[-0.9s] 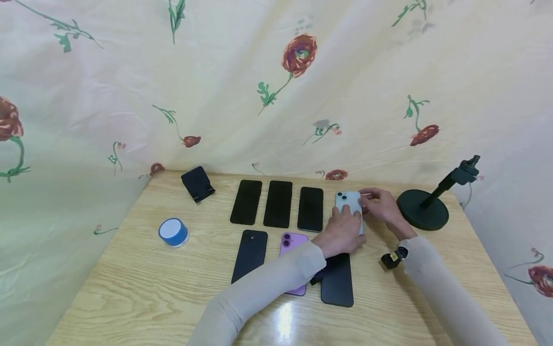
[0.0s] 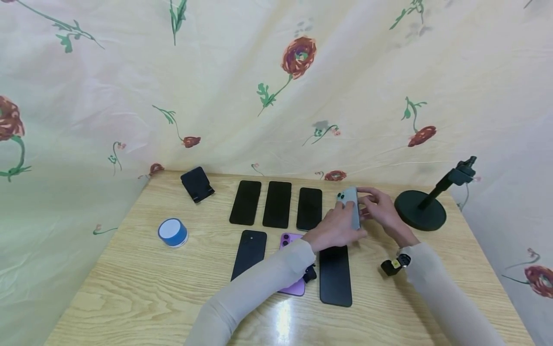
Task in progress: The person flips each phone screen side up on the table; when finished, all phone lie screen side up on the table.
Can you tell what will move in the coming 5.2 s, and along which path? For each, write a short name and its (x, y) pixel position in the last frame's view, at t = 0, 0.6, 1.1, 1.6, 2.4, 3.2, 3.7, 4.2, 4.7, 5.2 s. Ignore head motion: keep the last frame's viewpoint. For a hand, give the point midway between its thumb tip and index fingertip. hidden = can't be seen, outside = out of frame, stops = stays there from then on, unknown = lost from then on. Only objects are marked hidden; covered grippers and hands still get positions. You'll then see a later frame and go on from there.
left hand: (369, 216) (363, 212) (359, 211) (353, 213) (345, 216) (346, 219) (346, 219) (343, 220) (318, 221) (278, 235)
right hand: (368, 193) (361, 201) (358, 204) (358, 207) (361, 211) (364, 213) (364, 213) (364, 212) (348, 217) (319, 225)

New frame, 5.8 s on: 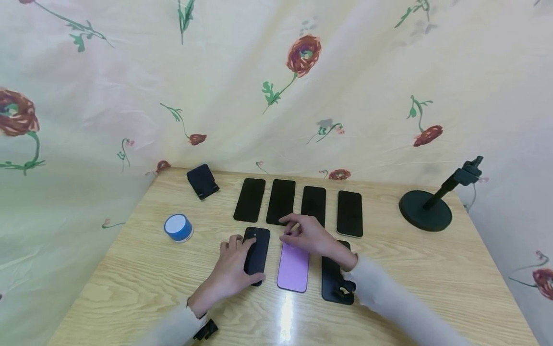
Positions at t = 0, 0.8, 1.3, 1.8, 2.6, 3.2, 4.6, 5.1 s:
left hand: (269, 256) (272, 266) (272, 267) (271, 266) (269, 263) (267, 260) (262, 245) (255, 244)
right hand: (290, 231) (277, 234) (275, 236) (274, 237) (275, 235) (277, 232) (271, 240) (271, 241)

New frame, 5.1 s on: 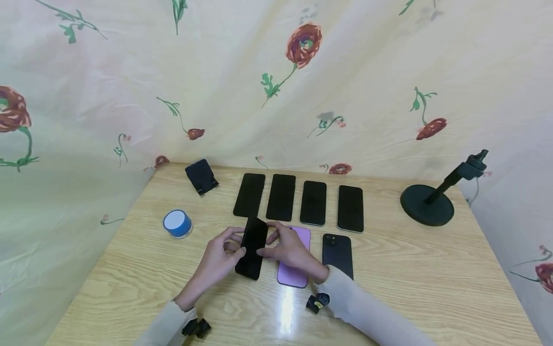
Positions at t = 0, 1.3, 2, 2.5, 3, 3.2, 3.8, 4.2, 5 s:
left hand: (255, 241) (251, 245) (252, 246) (257, 244) (274, 248) (283, 251) (300, 262) (310, 269) (317, 270)
right hand: (271, 237) (272, 238) (272, 238) (279, 237) (293, 237) (300, 239) (314, 238) stops

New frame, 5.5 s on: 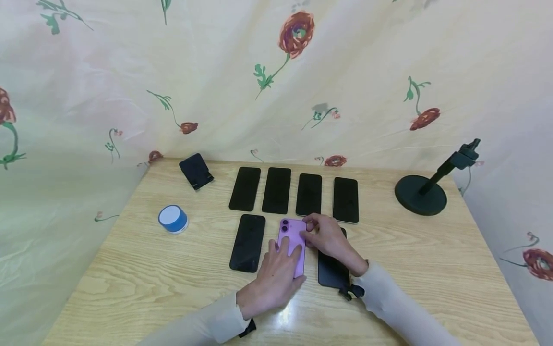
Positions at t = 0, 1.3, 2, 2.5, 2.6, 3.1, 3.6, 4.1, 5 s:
left hand: (312, 261) (310, 261) (305, 254) (304, 251) (302, 249) (292, 242) (285, 243) stops
right hand: (311, 227) (309, 228) (309, 223) (307, 226) (307, 228) (304, 233) stops

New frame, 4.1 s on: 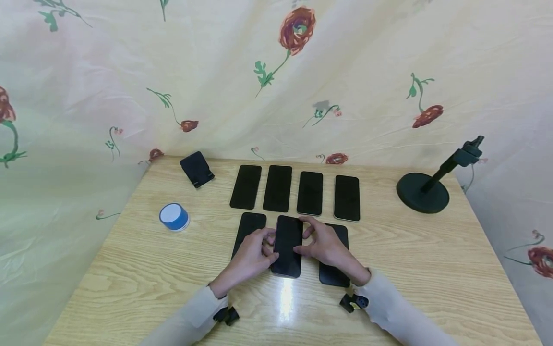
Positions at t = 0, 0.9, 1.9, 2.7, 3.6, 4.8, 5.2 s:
left hand: (285, 244) (286, 246) (295, 246) (323, 255) (350, 268) (358, 271) (352, 271)
right hand: (307, 234) (306, 234) (313, 231) (336, 229) (355, 229) (353, 230) (350, 231)

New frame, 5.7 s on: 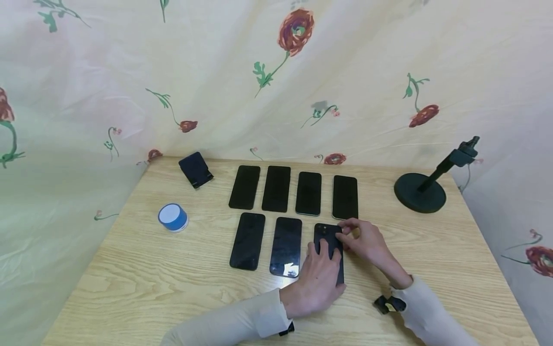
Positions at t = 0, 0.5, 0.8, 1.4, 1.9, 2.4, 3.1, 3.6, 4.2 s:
left hand: (351, 268) (352, 267) (352, 265) (351, 258) (347, 253) (339, 249) (328, 250) stops

